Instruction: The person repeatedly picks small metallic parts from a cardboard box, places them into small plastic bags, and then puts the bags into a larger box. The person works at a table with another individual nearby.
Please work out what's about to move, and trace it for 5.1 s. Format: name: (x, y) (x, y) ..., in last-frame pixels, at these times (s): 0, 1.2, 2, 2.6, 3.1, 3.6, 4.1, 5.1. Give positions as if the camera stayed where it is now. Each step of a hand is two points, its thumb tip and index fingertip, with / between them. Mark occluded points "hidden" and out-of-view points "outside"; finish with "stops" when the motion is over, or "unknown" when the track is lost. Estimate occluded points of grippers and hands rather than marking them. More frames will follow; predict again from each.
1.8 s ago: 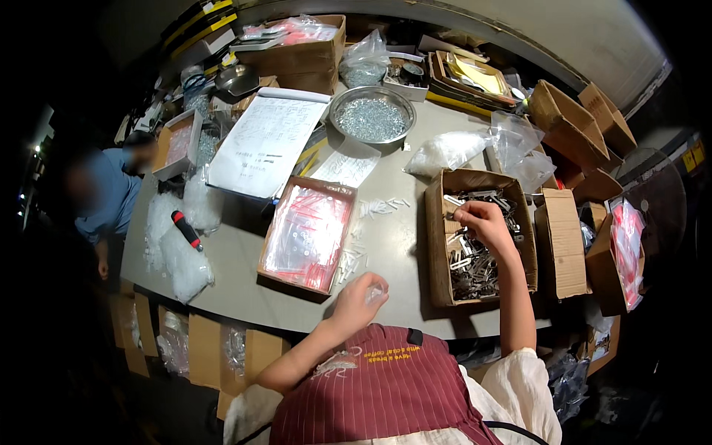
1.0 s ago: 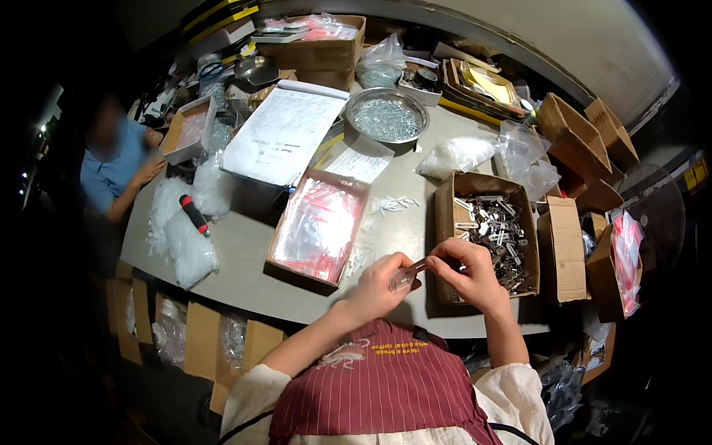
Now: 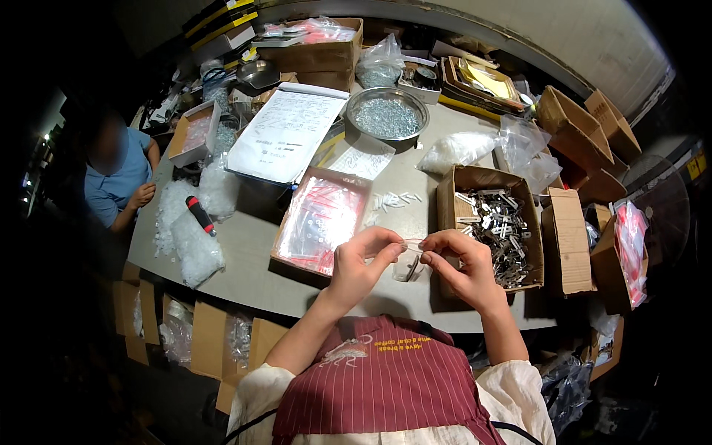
small clear zip bag: (408, 261) (232, 316) hidden hidden hidden hidden hidden hidden
flat metal brackets: (412, 267) (231, 321) hidden hidden hidden hidden hidden hidden
small clear zip bag: hidden hidden (329, 256) (303, 285) (359, 294) (372, 281) stops
white plastic wall plugs: hidden hidden hidden hidden (396, 249) (411, 255) (408, 253) (383, 278)
left hand: (396, 247)/(397, 242) (219, 314)/(222, 311) (316, 263)/(317, 253) (295, 281)/(299, 270) (356, 283)/(356, 279) (371, 279)/(367, 276) (378, 286)/(368, 275) (372, 290)/(374, 275)
right hand: (430, 256)/(429, 247) (327, 228)/(335, 220) (358, 245)/(344, 237) (339, 284)/(334, 260) (399, 260)/(402, 235) (408, 258)/(414, 250) (402, 256)/(412, 255) (393, 281)/(394, 274)

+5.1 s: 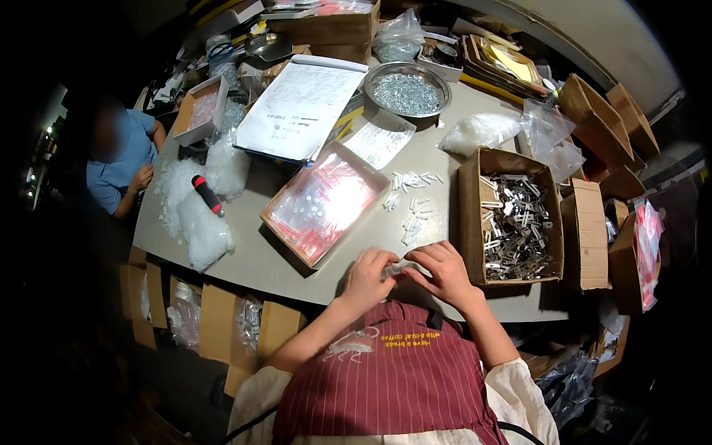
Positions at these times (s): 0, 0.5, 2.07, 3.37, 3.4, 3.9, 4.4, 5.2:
small clear zip bag: (395, 269) (398, 277) (427, 273) (385, 280) (380, 283) hidden hidden hidden
flat metal brackets: hidden hidden (437, 265) (386, 284) (381, 287) hidden hidden hidden
small clear zip bag: hidden hidden hidden hidden hidden (333, 168) (314, 255) (346, 278)
left hand: (390, 275)/(393, 259) (394, 275)/(400, 260) (432, 263)/(435, 251) (379, 265)/(378, 261) (368, 268)/(366, 264) (232, 307)/(232, 305) (306, 267)/(298, 240) (349, 290)/(344, 290)
right hand: (414, 267)/(415, 260) (418, 308)/(397, 285) (454, 267)/(460, 259) (392, 274)/(397, 266) (385, 275)/(389, 268) (334, 180)/(347, 174) (347, 253)/(324, 242) (420, 247)/(418, 239)

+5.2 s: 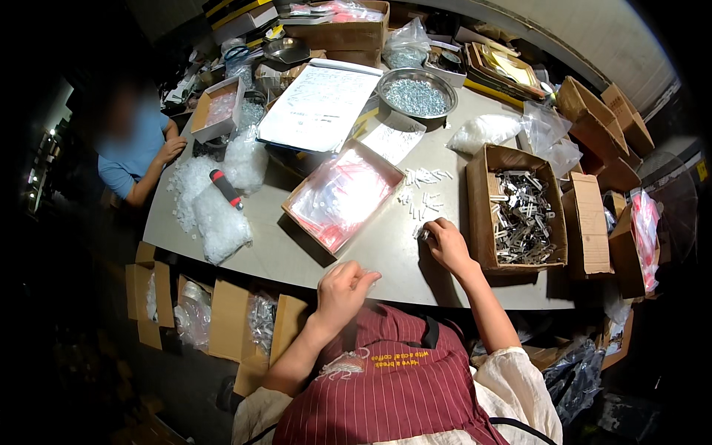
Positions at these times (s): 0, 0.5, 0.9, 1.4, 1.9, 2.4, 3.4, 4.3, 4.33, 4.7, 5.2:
small clear zip bag: (366, 264) (383, 277) (393, 277) (402, 277) (400, 272) (396, 263) (388, 261) (430, 228) (429, 229) (426, 231) (410, 230)
white plastic wall plugs: (422, 231) (427, 255) (401, 270) hidden hidden hidden hidden hidden hidden hidden hidden
flat metal brackets: hidden hidden hidden hidden hidden hidden (472, 177) (452, 234) (452, 229) (447, 223) (426, 229)
left hand: (368, 276)/(364, 276) (391, 281)/(381, 274) (390, 285)/(393, 269) (400, 279)/(403, 263) (410, 286)/(408, 267) (410, 272)/(405, 257) (401, 266)/(396, 254) (448, 232)/(447, 216) (447, 232)/(445, 217) (443, 234)/(440, 218) (423, 234)/(421, 220)
right hand: (431, 239)/(430, 231) (432, 262)/(434, 256) (420, 279)/(408, 267) (420, 308)/(397, 286) (481, 191)/(487, 191) (486, 206)/(491, 206) (479, 185)/(476, 176) (465, 225)/(457, 215) (464, 223)/(457, 212) (459, 218)/(454, 205) (441, 230)/(435, 231)

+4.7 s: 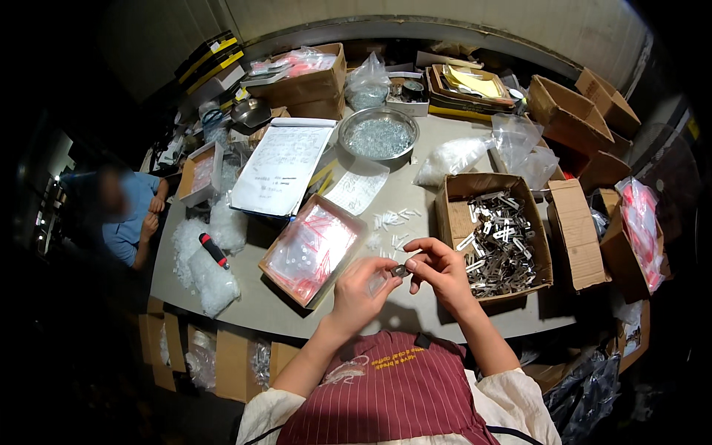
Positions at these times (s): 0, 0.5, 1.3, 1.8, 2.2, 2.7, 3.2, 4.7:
small clear zip bag: (379, 280) (367, 281) (374, 298) (378, 302) (389, 292) (369, 299) (363, 305) (254, 340)
flat metal brackets: (400, 270) (389, 275) (387, 292) (376, 304) (393, 292) (373, 307) (365, 309) (256, 343)
left hand: (398, 281)/(391, 266) (380, 282)/(377, 269) (386, 299)/(381, 286) (393, 307)/(396, 291) (390, 301)/(392, 288) (364, 288)/(362, 281) (353, 295)/(350, 292) (244, 344)/(250, 334)
right hand: (411, 263)/(408, 250) (403, 274)/(400, 275) (405, 291)/(409, 290) (395, 306)/(387, 296) (399, 281)/(398, 274) (383, 294)/(380, 284) (364, 300)/(364, 292) outside

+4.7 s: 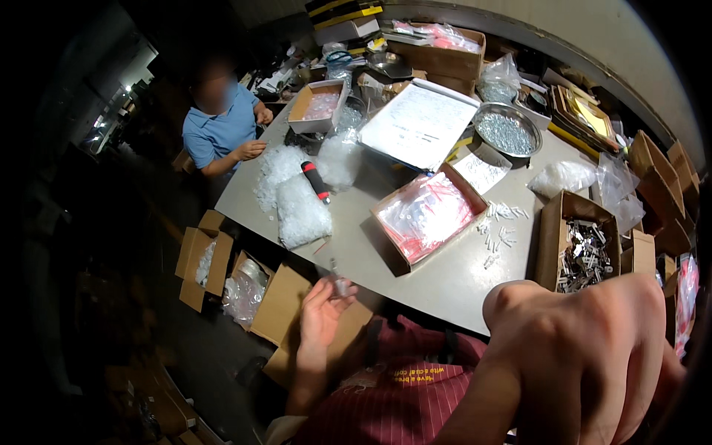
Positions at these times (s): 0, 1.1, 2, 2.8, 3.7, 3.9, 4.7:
small clear zip bag: hidden hidden hidden hidden (442, 225) (448, 219) (407, 231)
left hand: (327, 285)/(337, 277) (314, 320)/(320, 314) (366, 251)/(369, 238) (368, 250)/(371, 243) (365, 245)/(367, 239) (365, 244)/(366, 239) (410, 238)/(404, 220)
right hand: (665, 378)/(597, 430) (463, 228)/(449, 271) (457, 292)/(462, 286) (470, 304)/(468, 294) (437, 229)/(439, 222) (442, 223)/(442, 219) (418, 240)/(414, 224)

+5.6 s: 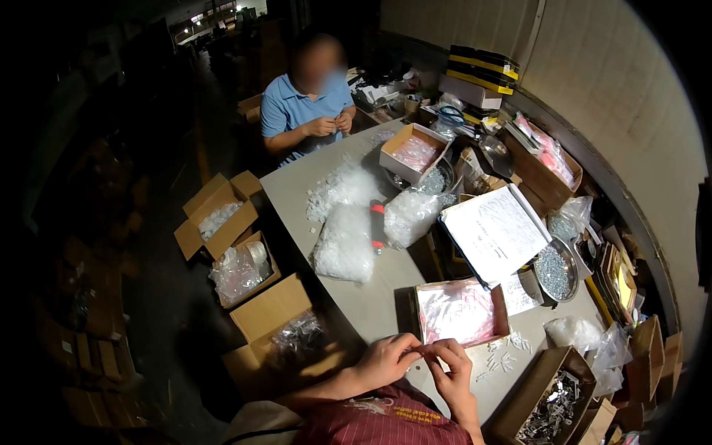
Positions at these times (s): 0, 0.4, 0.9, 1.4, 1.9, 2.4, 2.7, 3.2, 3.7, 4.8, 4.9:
small clear zip bag: (421, 357) (420, 382) (431, 412) (455, 409) (429, 389) (452, 388) (452, 389) (452, 391) (452, 392) (431, 375) (430, 374)
left hand: (419, 355)/(418, 348) (417, 376)/(417, 374) (441, 402)/(435, 395) (452, 404)/(477, 394) (431, 391)/(436, 382) (450, 389)/(456, 385) (453, 392)/(468, 385) (453, 393)/(469, 383) (441, 395)/(454, 388) (439, 381)/(436, 375) (439, 381)/(435, 375)
right hand: (430, 359)/(426, 347) (423, 382)/(429, 360) (453, 412)/(462, 393) (452, 435)/(456, 411) (474, 383)/(492, 372) (464, 397)/(469, 395) (477, 394)/(483, 384) (467, 403)/(470, 387) (439, 420)/(441, 398) (546, 366)/(547, 368) (544, 365)/(545, 368)

